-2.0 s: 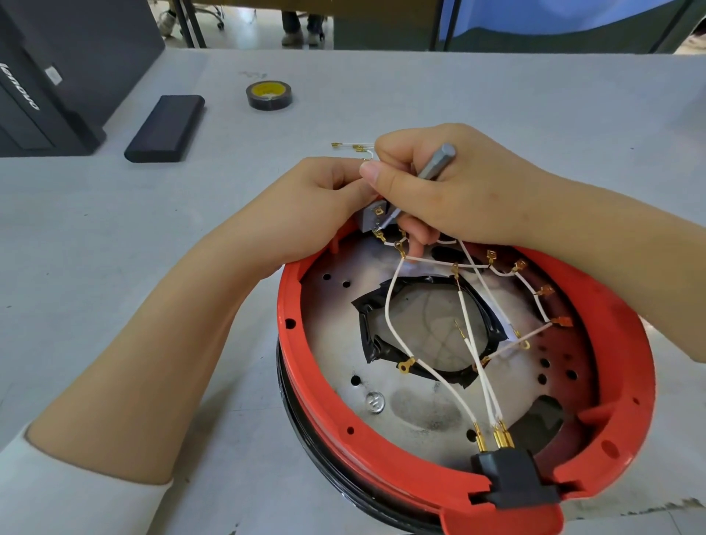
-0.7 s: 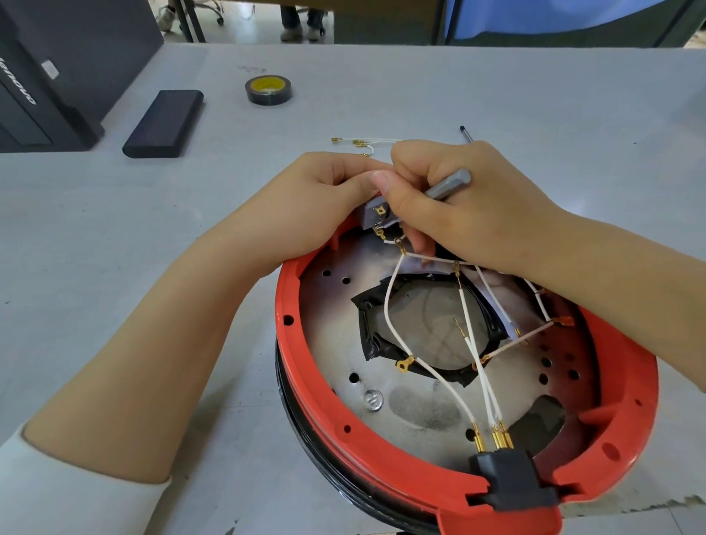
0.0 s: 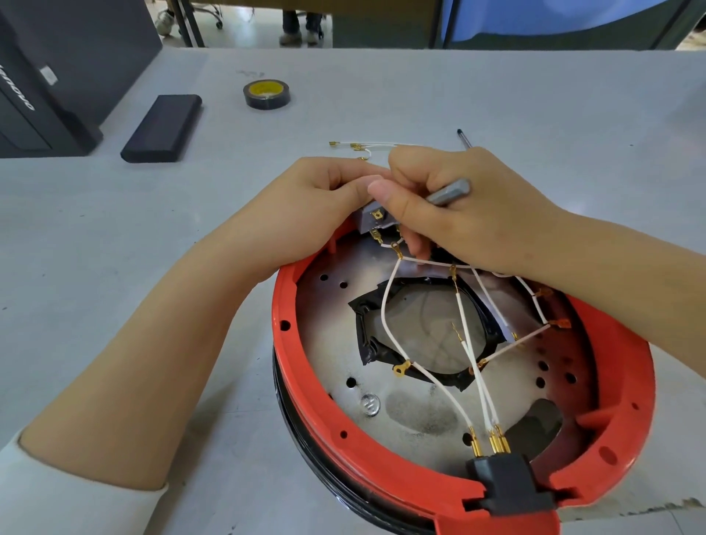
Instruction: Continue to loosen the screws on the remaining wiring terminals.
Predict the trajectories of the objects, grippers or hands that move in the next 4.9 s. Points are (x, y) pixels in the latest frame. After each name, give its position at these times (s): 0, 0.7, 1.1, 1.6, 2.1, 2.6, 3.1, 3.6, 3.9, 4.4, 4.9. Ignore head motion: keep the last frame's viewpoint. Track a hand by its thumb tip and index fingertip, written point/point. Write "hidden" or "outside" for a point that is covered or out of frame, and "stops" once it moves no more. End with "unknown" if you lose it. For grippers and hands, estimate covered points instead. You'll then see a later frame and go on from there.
slim gray metal screwdriver: (430, 202) (433, 202) (429, 200) (424, 183) (425, 185) (433, 207) (433, 208) (423, 182) (432, 198) (425, 189) (418, 181)
left hand: (384, 179)/(418, 185) (387, 175)/(419, 183) (389, 173)/(420, 185) (387, 169)/(409, 191) (385, 176)/(408, 196) (385, 179)/(413, 184) (384, 180)/(413, 183) (389, 172)/(409, 197) (390, 176)/(420, 184) (388, 170)/(413, 191) (388, 168)/(406, 197)
right hand: (372, 181)/(415, 213) (377, 178)/(418, 211) (377, 177)/(420, 209) (372, 168)/(412, 194) (373, 166)/(413, 197) (378, 184)/(420, 213) (379, 182)/(420, 214) (371, 163)/(411, 193) (378, 177)/(418, 209) (374, 171)/(418, 199) (366, 164)/(405, 191)

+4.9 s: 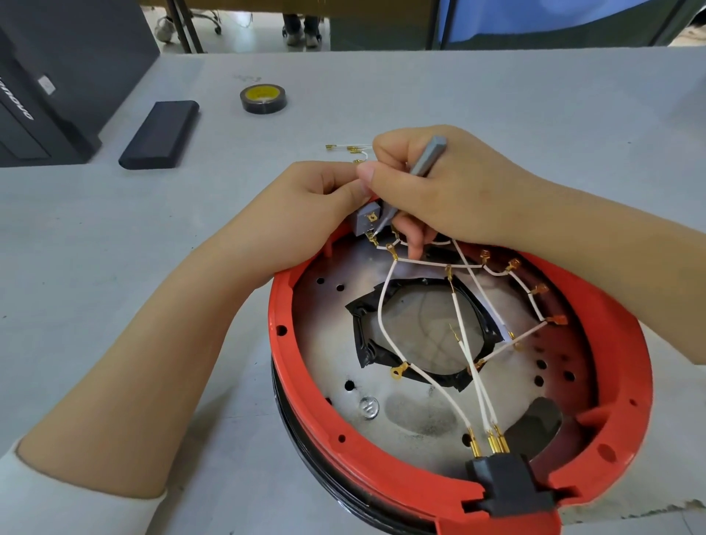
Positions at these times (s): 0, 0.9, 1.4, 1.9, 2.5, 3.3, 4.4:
slim gray metal screwdriver: (410, 183) (396, 213) (371, 184) (379, 194) (366, 179) (371, 183) (379, 170)
left hand: (380, 171)/(399, 200) (352, 204)/(376, 219) (360, 189)/(377, 211) (344, 202)/(376, 217) (356, 182)/(371, 207) (352, 183)/(365, 217) (359, 171)/(379, 207)
right hand: (358, 168)/(398, 194) (336, 192)/(348, 209) (321, 166)/(363, 192) (317, 187)/(360, 201) (320, 159)/(360, 191) (313, 166)/(354, 202) (326, 146)/(367, 185)

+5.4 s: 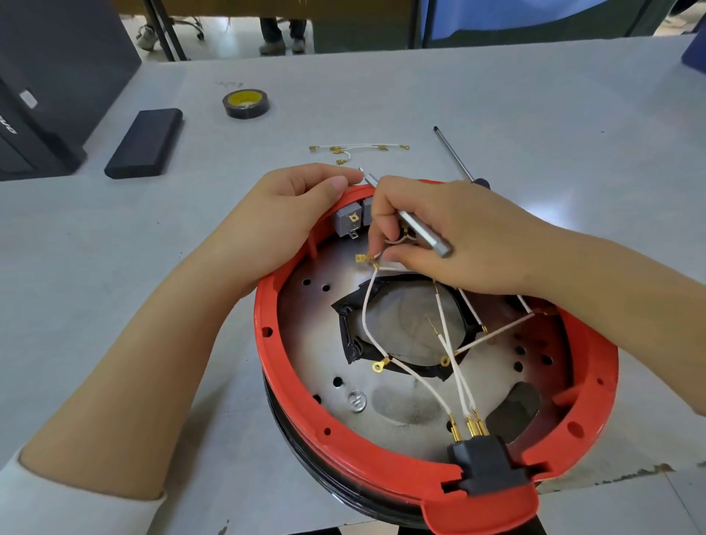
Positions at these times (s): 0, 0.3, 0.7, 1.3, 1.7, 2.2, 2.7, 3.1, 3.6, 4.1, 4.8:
round cooker base with red rim: (436, 347) (435, 347) (420, 358) (428, 357) (432, 359) (432, 354) (431, 354) (431, 353) (433, 354) (420, 358) (420, 353)
slim gray metal screwdriver: (410, 218) (432, 180) (435, 191) (413, 199) (412, 214) (393, 173) (380, 169) (401, 176) (405, 199) (453, 185) (418, 186)
white looped wire with brass terminals: (404, 238) (389, 241) stops
left hand: (341, 179)/(369, 179) (349, 185)/(367, 181) (335, 195)/(360, 187) (359, 179)/(387, 198) (360, 182)/(386, 194) (361, 177)/(380, 201) (359, 180)/(387, 199) (361, 178)/(389, 193) (354, 183)/(380, 193) (349, 184)/(375, 193) (337, 189)/(367, 185)
right hand: (381, 255)/(390, 242) (377, 199)/(391, 194) (374, 174)/(377, 221) (361, 188)/(397, 200) (368, 213)/(398, 216) (349, 177)/(383, 185) (356, 171)/(377, 194) (356, 165)/(390, 183) (362, 197)/(405, 207) (397, 174)/(435, 195) (360, 192)/(396, 195)

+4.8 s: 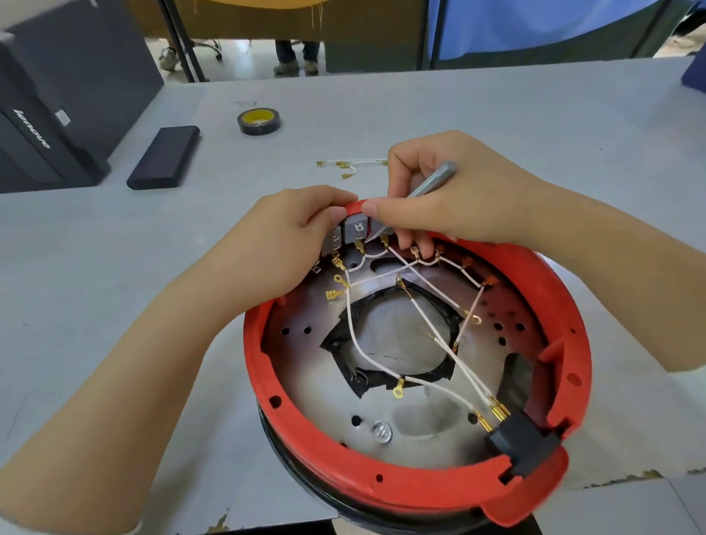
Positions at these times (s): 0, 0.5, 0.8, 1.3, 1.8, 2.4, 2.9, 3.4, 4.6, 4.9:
slim gray metal screwdriver: (413, 199) (405, 214) (395, 199) (391, 199) (383, 189) (388, 187) (392, 205) (413, 181) (404, 201) (403, 208)
left hand: (339, 201)/(368, 198) (359, 194)/(385, 204) (357, 192)/(380, 205) (355, 193)/(376, 214) (356, 190)/(374, 215) (360, 188)/(381, 216) (360, 193)/(387, 201) (357, 195)/(384, 205) stops
right hand: (359, 204)/(393, 207) (364, 213)/(393, 220) (348, 209)/(383, 210) (347, 196)/(381, 206) (346, 192)/(379, 197) (345, 184)/(379, 197) (346, 202)/(389, 214) (365, 170)/(401, 192) (364, 197)/(398, 207) (365, 200)/(397, 211)

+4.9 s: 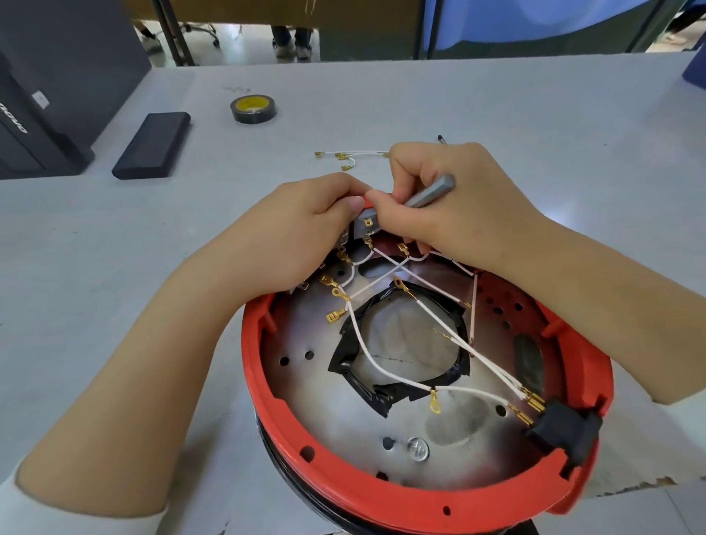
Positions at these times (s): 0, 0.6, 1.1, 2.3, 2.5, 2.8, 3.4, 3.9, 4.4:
slim gray metal screwdriver: (411, 203) (403, 184) (392, 176) (394, 191) (407, 219) (384, 212) (401, 188) (406, 201) (412, 196)
left hand: (362, 192)/(389, 200) (360, 192)/(381, 205) (361, 193)/(380, 205) (358, 192)/(369, 208) (358, 196)/(387, 205) (341, 204)/(376, 223) (352, 189)/(385, 196) stops
right hand: (371, 194)/(405, 206) (365, 184)/(402, 191) (357, 179)/(390, 186) (347, 179)/(397, 192) (352, 199)/(399, 213) (335, 199)/(384, 213) (348, 167)/(390, 193) (362, 183)/(396, 209) (368, 178)/(401, 203)

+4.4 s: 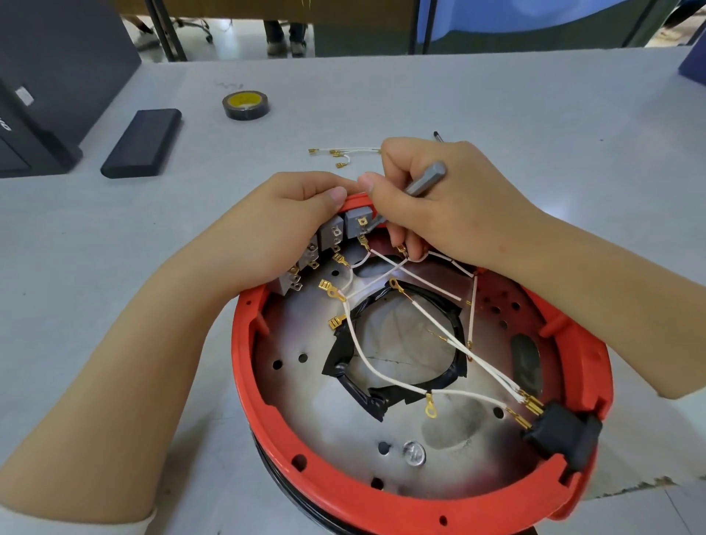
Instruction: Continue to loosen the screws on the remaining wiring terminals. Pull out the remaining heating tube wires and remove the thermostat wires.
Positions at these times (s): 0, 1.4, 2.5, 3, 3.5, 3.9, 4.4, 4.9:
slim gray metal screwdriver: (407, 194) (394, 171) (435, 205) (391, 257) (384, 258) (409, 228) (444, 126) (452, 141)
white looped wire with brass terminals: (370, 250) (370, 250) (370, 250) (359, 274) (361, 272) (362, 254) (358, 146) (320, 109)
left hand: (347, 188)/(382, 195) (346, 184)/(381, 186) (359, 207)/(377, 230) (347, 190)/(371, 190) (344, 190)/(372, 193) (346, 189)/(373, 188) (325, 110)/(335, 157) (295, 103)/(308, 130)
right hand: (362, 176)/(396, 201) (351, 165)/(384, 189) (365, 202)/(365, 228) (359, 285)/(368, 256) (363, 269)/(368, 242) (373, 253)/(380, 228) (366, 155)/(406, 114) (385, 158)/(424, 119)

